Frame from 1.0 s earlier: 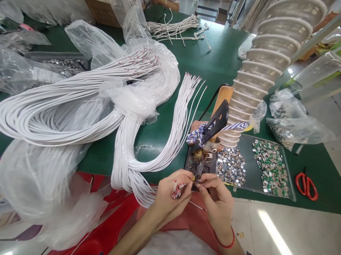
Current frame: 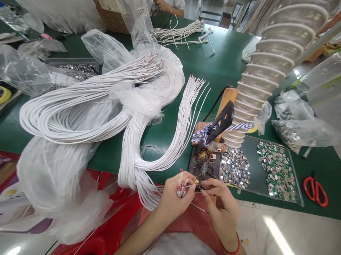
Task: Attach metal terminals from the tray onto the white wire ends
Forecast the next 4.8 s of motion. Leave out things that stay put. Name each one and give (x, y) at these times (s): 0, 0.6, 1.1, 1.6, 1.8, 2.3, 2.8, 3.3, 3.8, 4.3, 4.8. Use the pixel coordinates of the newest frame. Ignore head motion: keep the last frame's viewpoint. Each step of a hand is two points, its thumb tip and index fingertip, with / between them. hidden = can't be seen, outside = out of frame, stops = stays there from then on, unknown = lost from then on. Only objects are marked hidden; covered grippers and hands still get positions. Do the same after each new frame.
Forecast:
bunch of white wires with red tips: (182, 190) (180, 186) (178, 185) (179, 184) (179, 186) (182, 194) (184, 204) (179, 203) (163, 202) (161, 199) (171, 200)
small metal terminal: (200, 185) (200, 181) (199, 181) (200, 182) (199, 182) (202, 188) (204, 199) hidden hidden hidden hidden
left hand: (193, 184)/(193, 193) (193, 180)/(193, 190) (194, 181)/(193, 189) (194, 182)/(193, 190) (193, 181)/(194, 189) (194, 188)/(195, 197) (201, 199)/(204, 210) (199, 203)/(198, 210) (174, 188)/(174, 202) (172, 185)/(170, 201) (186, 191)/(194, 202)
right hand: (205, 190)/(204, 196) (204, 184)/(205, 192) (203, 183)/(204, 192) (202, 183)/(204, 191) (202, 182)/(204, 191) (205, 190)/(208, 197) (207, 201)/(204, 203) (222, 219)/(222, 223) (176, 224)/(176, 227) (173, 214)/(175, 217) (191, 222)/(188, 224)

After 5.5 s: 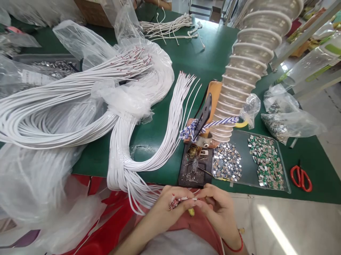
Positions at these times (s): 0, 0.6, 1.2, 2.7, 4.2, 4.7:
bunch of white wires with red tips: (174, 203) (168, 194) (168, 194) (163, 194) (169, 188) (169, 188)
left hand: (200, 199)/(195, 218) (191, 196)/(193, 196) (191, 194)/(189, 199) (186, 193)/(185, 197) (189, 185)/(189, 193) (187, 183)/(188, 193)
right hand: (196, 200)/(194, 203) (194, 195)/(191, 202) (197, 195)/(191, 197) (193, 200)/(194, 214) (195, 188)/(194, 189) (194, 187)/(193, 188)

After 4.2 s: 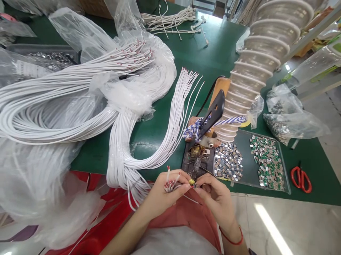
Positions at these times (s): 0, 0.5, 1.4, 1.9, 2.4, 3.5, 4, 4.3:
small metal terminal: (196, 185) (194, 184) (196, 178) (195, 178) (194, 179) (194, 178) (194, 179) (195, 181)
left hand: (190, 184)/(190, 192) (188, 182)/(189, 192) (187, 177)/(189, 187) (187, 177)/(189, 187) (186, 178)/(188, 187) (186, 177)/(189, 185) (186, 177)/(189, 186) (187, 178)/(188, 188)
right hand: (196, 187)/(195, 188) (195, 186)/(194, 187) (205, 178)/(205, 188) (200, 178)/(200, 189) (199, 180)/(200, 190) (197, 182)/(198, 188) stops

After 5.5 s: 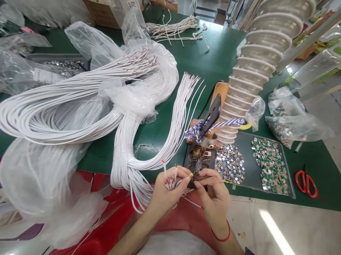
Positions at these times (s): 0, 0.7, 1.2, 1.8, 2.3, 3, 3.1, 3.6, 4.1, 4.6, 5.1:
bunch of white wires with red tips: (170, 183) (170, 182) (167, 193) (169, 207) (176, 210) (168, 201) (166, 199) (168, 201) (170, 202) (171, 204) (173, 202)
small metal terminal: (194, 180) (194, 180) (194, 188) (196, 202) (202, 208) hidden hidden hidden hidden hidden hidden
left hand: (191, 178)/(190, 184) (191, 179)/(188, 184) (187, 188)/(186, 197) (189, 199)/(191, 210) (196, 200)/(204, 213) (181, 193)/(191, 205) (181, 190)/(191, 200) (184, 191)/(187, 197) (186, 194)/(186, 209) (189, 196)/(183, 214) (188, 192)/(186, 209)
right hand: (197, 182)/(198, 187) (197, 183)/(196, 188) (203, 193)/(202, 199) (199, 200)/(196, 202) (211, 204)/(207, 201) (191, 211)/(186, 214) (190, 207)/(183, 213) (182, 203)/(176, 211) (185, 209)/(182, 220) (183, 211)/(184, 212) (185, 208)/(183, 214)

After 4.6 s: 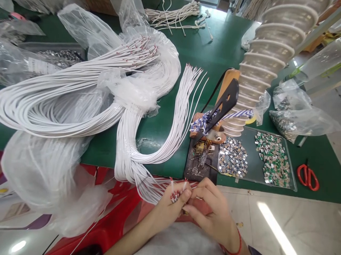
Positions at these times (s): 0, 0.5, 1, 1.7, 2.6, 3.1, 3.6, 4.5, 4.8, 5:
bunch of white wires with red tips: (176, 196) (177, 194) (180, 199) (175, 192) (175, 180) (176, 182) (174, 182) (176, 179) (176, 182) (178, 180)
small metal terminal: hidden hidden hidden hidden (234, 161) (237, 163) (210, 182) (198, 178) (200, 178) (201, 174)
left hand: (193, 188)/(187, 205) (192, 185)/(189, 200) (198, 195)/(196, 212) (199, 189)/(198, 195) (196, 178)/(201, 182) (197, 181)/(199, 187) (195, 181)/(199, 187) (193, 176)/(194, 185) (192, 176)/(193, 185) (191, 174)/(193, 182)
right hand: (187, 203)/(189, 203) (189, 199)/(188, 205) (205, 192)/(200, 202) (202, 192)/(197, 198) (234, 161)/(235, 163) (240, 167)/(242, 169) (211, 179)/(213, 183) (199, 179)/(197, 180) (218, 175)/(209, 184) (217, 174)/(208, 178)

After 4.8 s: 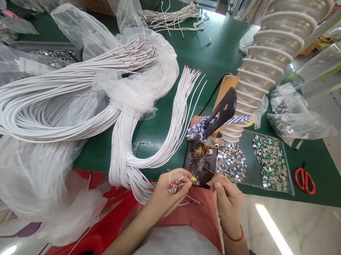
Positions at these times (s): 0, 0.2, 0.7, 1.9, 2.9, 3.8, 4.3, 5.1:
right hand: (216, 180)/(207, 189) (215, 179)/(206, 183) (204, 179)/(205, 187) (199, 179)/(201, 186) (202, 182)/(201, 189) (198, 180)/(199, 185) (200, 182)/(199, 187) (206, 179)/(206, 185)

